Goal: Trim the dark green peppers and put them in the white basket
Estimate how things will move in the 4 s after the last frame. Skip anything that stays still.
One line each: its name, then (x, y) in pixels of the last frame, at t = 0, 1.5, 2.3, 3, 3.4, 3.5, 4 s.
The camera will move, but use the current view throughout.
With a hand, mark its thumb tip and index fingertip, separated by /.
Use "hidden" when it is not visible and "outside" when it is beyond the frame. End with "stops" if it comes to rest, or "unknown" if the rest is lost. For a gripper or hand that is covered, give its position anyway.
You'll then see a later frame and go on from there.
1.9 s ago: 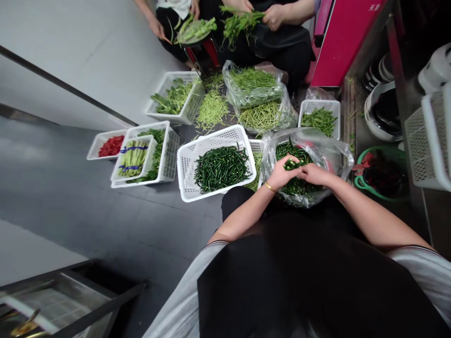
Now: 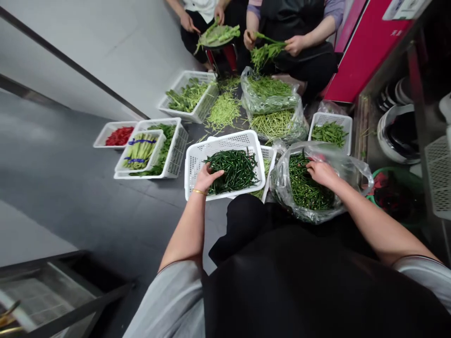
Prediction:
dark green pepper: hidden (314, 183) (289, 188) hidden hidden hidden hidden
left hand: (224, 169)/(214, 164) (311, 188)/(308, 182) (295, 178)/(295, 180) (300, 181)/(301, 183) (310, 191)/(308, 191) (305, 187)/(303, 191) (296, 179)/(294, 181)
right hand: (306, 171)/(304, 168) (317, 179)/(319, 192) (300, 170)/(299, 169) (302, 168)/(303, 170) (314, 186)/(311, 191) (307, 183)/(305, 182) (294, 177)/(295, 167)

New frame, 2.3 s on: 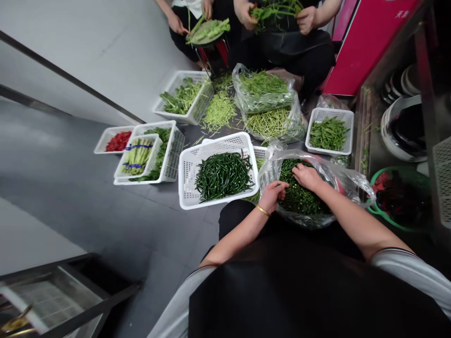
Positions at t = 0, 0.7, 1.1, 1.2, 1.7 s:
left hand: (287, 184)/(288, 185) (293, 187)/(294, 189) (303, 200)/(301, 198) (297, 195)/(296, 198) (288, 186)/(287, 187)
right hand: (295, 174)/(295, 172) (297, 171)/(299, 173) (307, 194)/(305, 198) (301, 189)/(299, 187) (289, 181)/(290, 169)

